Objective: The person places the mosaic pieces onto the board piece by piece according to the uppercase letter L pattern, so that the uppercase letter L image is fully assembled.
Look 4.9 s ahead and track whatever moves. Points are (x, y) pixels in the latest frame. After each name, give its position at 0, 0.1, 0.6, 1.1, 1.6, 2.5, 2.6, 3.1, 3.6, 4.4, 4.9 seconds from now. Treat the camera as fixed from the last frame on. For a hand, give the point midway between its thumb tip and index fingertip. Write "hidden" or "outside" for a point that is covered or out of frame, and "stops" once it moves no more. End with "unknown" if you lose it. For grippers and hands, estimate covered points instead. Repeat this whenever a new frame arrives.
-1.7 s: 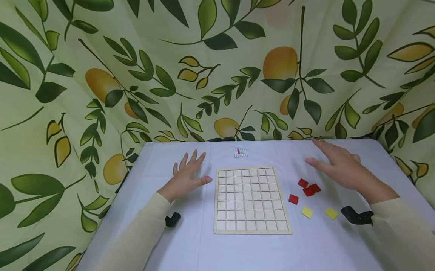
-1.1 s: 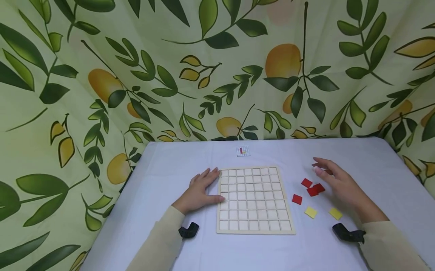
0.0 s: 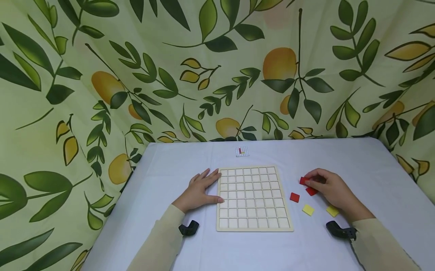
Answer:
red square tile: (304, 181) (305, 180) (289, 176) (259, 177) (241, 178) stops
right hand: (309, 181) (310, 180) (294, 176) (263, 177) (245, 178) (242, 180) (241, 179) (246, 168) (272, 161) (303, 169) (294, 191)

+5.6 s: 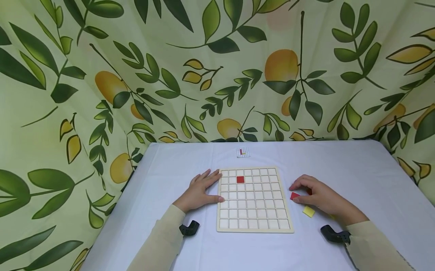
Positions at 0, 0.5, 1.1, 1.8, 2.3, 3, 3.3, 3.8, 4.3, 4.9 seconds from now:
red square tile: (294, 196) (296, 190) (286, 184) (250, 186) (241, 186) stops
right hand: (295, 198) (295, 193) (289, 185) (252, 188) (244, 186) (241, 187) (242, 179) (264, 164) (298, 162) (328, 160)

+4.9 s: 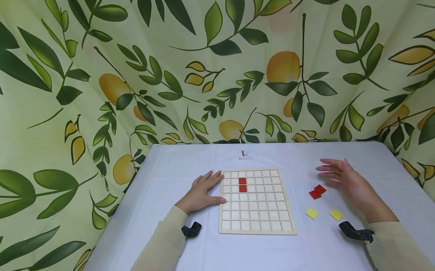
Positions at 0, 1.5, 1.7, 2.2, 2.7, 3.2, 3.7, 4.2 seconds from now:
red square tile: (320, 189) (320, 188) (320, 187) (318, 183) (301, 184) (279, 194) (255, 198) (243, 196)
right hand: (331, 161) (321, 188) (320, 190) (319, 185) (304, 185) (282, 195) (258, 199) (247, 196)

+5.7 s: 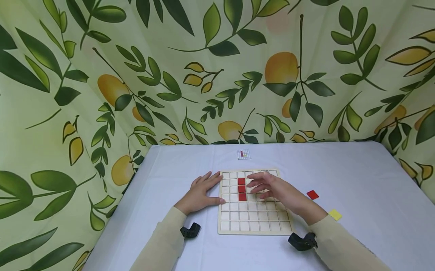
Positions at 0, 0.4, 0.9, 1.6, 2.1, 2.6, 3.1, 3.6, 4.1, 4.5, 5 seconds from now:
red square tile: (313, 195) (313, 195) (313, 195) (313, 195) (313, 195) (310, 192) (312, 191) (310, 186) (300, 188) (290, 193) (268, 202)
right hand: (257, 177) (282, 168) (311, 164) (324, 168) (315, 185) (313, 196) (315, 194) (313, 187) (304, 188) (293, 193) (271, 202)

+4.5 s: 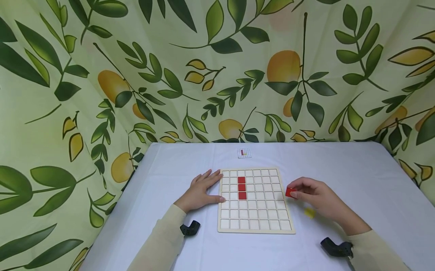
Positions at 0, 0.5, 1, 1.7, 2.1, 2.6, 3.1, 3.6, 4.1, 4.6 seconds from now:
red square tile: (290, 192) (268, 201) (249, 204) (243, 204) stops
right hand: (293, 193) (271, 201) (252, 204) (246, 205) (245, 206) (244, 200) (259, 183) (289, 174) (316, 174) (310, 193)

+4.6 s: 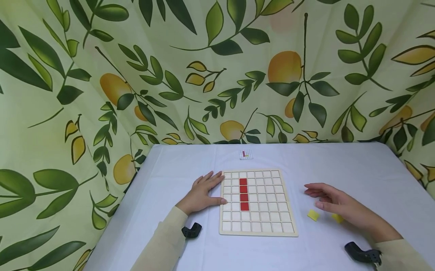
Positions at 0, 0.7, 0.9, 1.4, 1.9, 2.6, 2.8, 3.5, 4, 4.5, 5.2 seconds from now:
yellow square tile: (313, 215) (310, 214) (308, 213) (309, 209) (305, 204) (283, 207) (276, 206) (254, 205) stops
right hand: (313, 195) (314, 216) (314, 216) (314, 213) (309, 206) (286, 207) (279, 207) (258, 206) (256, 208) (257, 195) (281, 177)

